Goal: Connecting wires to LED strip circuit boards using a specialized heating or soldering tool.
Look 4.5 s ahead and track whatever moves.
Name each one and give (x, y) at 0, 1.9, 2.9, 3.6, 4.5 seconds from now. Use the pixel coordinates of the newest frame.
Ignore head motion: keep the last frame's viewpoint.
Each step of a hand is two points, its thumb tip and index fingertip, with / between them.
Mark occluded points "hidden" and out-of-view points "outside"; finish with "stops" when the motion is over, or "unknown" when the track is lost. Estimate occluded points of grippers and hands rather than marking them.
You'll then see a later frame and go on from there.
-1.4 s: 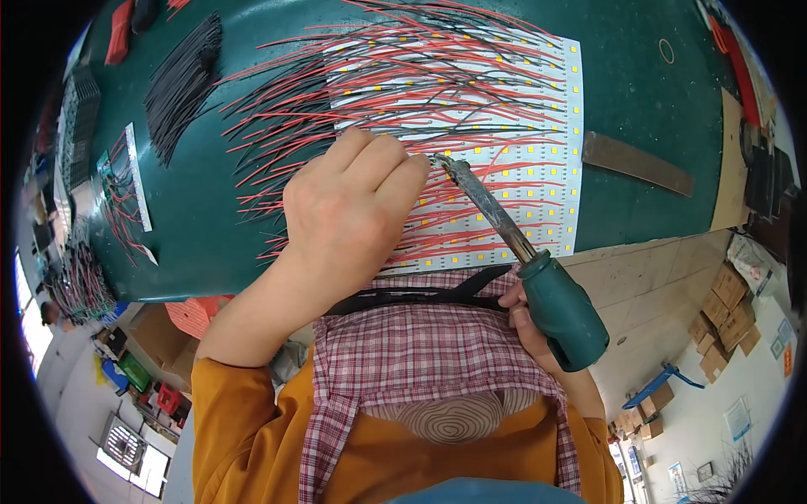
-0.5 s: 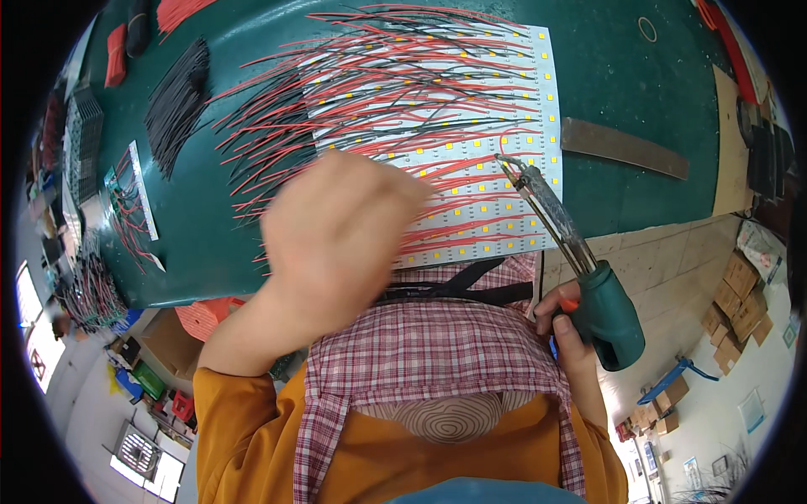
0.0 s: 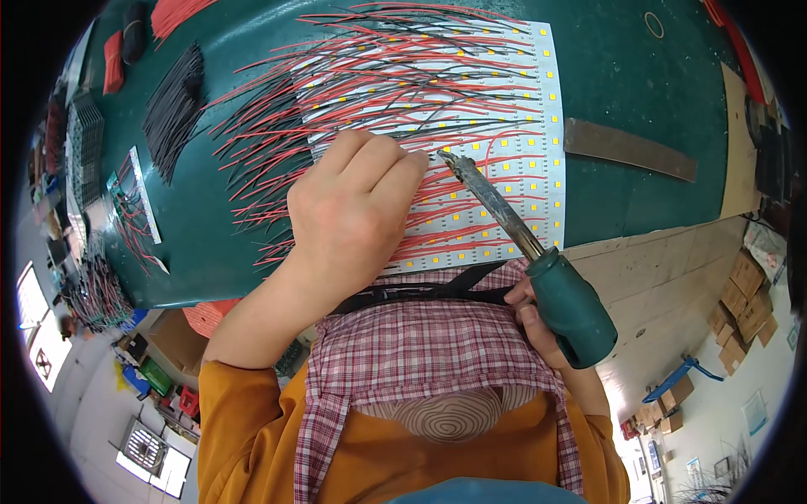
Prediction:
green soldering gun: (552, 276) (588, 286) (626, 262) (614, 256) (577, 270)
left hand: (397, 174)/(419, 160) (428, 179)/(438, 159) (182, 63)/(177, 58) (160, 70)/(157, 66) (436, 177)/(454, 148)
right hand: (511, 310)/(515, 282) (528, 318)/(533, 301) (573, 287)/(587, 252) (565, 280)/(577, 249) (527, 305)/(533, 273)

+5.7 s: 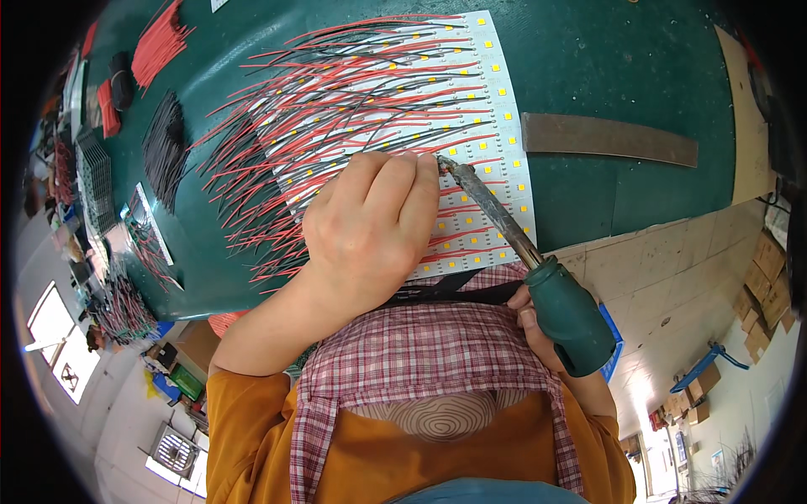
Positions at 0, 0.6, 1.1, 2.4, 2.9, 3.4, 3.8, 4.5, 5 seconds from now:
green soldering gun: (551, 285) (561, 279) (566, 286) (578, 286) (566, 288) (590, 281) (577, 279) (550, 126) (650, 132)
left hand: (407, 193)/(428, 155) (409, 196)/(423, 163) (431, 191)/(446, 159) (447, 185)/(466, 154) (450, 183)/(468, 151) (449, 172)/(466, 151) (305, 236)/(315, 212) (400, 273)/(402, 255) (446, 329)/(455, 313)
right hand: (516, 306)/(519, 289) (518, 312)/(518, 291) (520, 314)/(519, 297) (531, 315)/(537, 290) (535, 307)/(537, 293) (538, 311)/(538, 294) (528, 310)/(526, 288) (519, 220)/(486, 136) (609, 200)/(581, 136)

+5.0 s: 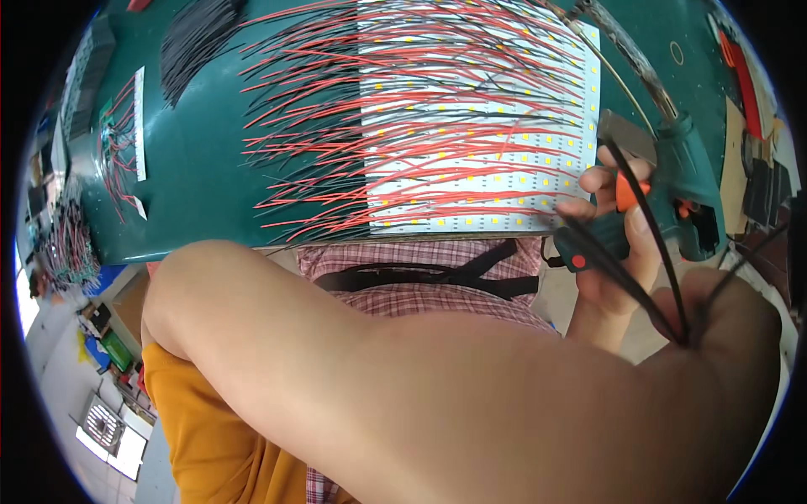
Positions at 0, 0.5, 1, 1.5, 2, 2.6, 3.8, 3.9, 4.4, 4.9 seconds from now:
green soldering gun: (678, 170) (673, 153) (612, 66) (618, 70) (559, 275) (546, 278) (576, 278) (576, 277) (556, 277) (549, 270)
left hand: (530, 293)/(563, 272) (465, 248)/(473, 232) (455, 217)/(475, 199) (433, 207)/(456, 191) (412, 161)/(435, 146) (418, 162)/(441, 145) (438, 166)/(462, 136) stops
right hand: (640, 212)/(621, 159) (640, 187)/(614, 128) (583, 116)/(546, 76) (593, 116)/(549, 71) (511, 304)/(514, 279) (506, 298)/(515, 275) (530, 305)/(530, 282) (530, 306)/(531, 278) (514, 303)/(519, 282) (513, 298)/(517, 282)

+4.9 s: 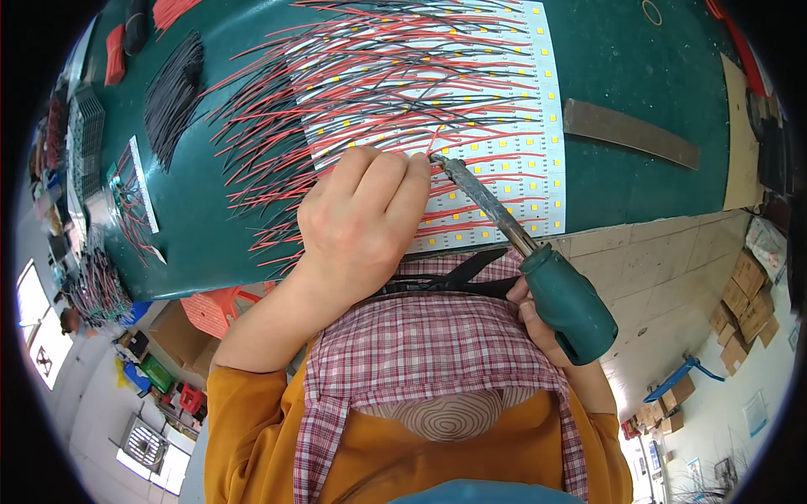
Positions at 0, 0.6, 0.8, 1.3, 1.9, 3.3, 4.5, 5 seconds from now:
green soldering gun: (550, 271) (572, 272) (563, 272) (556, 275) (581, 273) (587, 278) (574, 283) (614, 269)
left hand: (405, 189)/(418, 159) (400, 188)/(425, 160) (419, 181)/(439, 155) (423, 182)/(440, 153) (422, 178)/(440, 151) (449, 176)/(464, 154) (470, 172)/(493, 146) (479, 189)/(488, 166)
right hand: (513, 303)/(517, 286) (531, 302)/(530, 273) (527, 301)/(529, 272) (523, 299)/(525, 281) (532, 305)/(538, 278) (540, 309)/(545, 285) (543, 302)/(547, 285) (559, 300)/(564, 276)

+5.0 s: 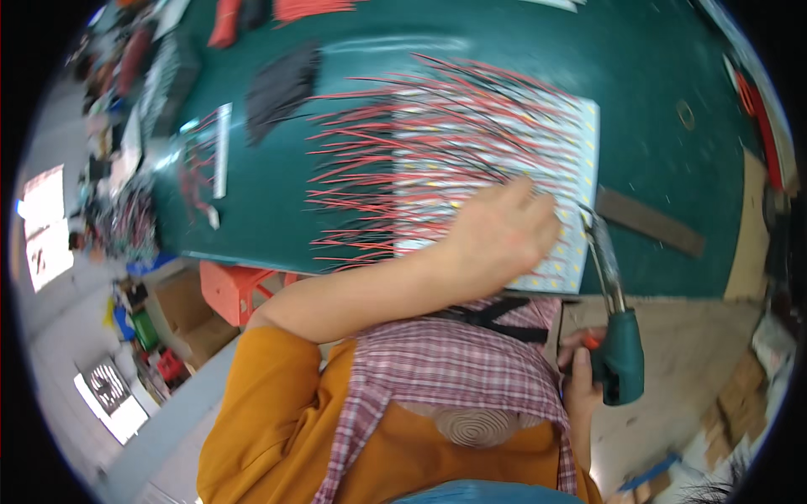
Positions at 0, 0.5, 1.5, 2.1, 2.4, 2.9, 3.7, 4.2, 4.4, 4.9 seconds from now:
green soldering gun: (618, 330) (612, 319) (607, 318) (596, 337) (584, 344) (579, 347) (596, 337) (647, 267) (646, 221) (611, 173)
left hand: (526, 244)/(536, 227) (289, 52)/(292, 36) (336, 37)/(345, 31) (535, 227)/(557, 210) (533, 233)/(559, 214) (536, 224)/(561, 215) (398, 151)/(428, 135) (465, 255)/(482, 243) (468, 258)/(483, 243) (471, 266)/(479, 249)
right hand: (568, 349)/(575, 331) (571, 341)/(585, 319) (561, 338)/(572, 316) (552, 352)/(558, 334) (537, 362)/(543, 344) (550, 352)/(553, 343) (555, 355)/(559, 339) (599, 309)/(596, 264) (605, 261)/(593, 208) (581, 209)/(558, 170)

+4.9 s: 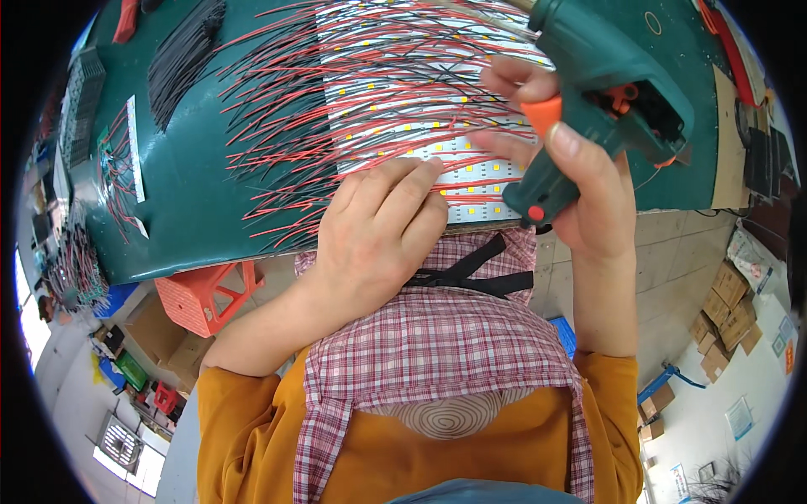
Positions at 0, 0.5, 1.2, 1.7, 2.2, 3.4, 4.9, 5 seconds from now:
green soldering gun: (593, 82) (563, 66) (593, 140) (558, 270) (553, 274) (554, 276) (569, 277) (575, 279)
left hand: (425, 222)/(431, 200) (404, 220)/(419, 196) (400, 185)/(411, 176) (394, 180)/(407, 162) (394, 176)/(411, 159) (417, 177)/(432, 161) (416, 177)/(437, 161) (418, 179)/(440, 158)
right hand: (560, 128)/(518, 86) (528, 129)/(478, 78) (571, 224)/(535, 162) (511, 303)/(509, 278) (505, 306)/(504, 291) (512, 305)/(514, 285) (524, 307)/(526, 289) (526, 308)/(528, 290)

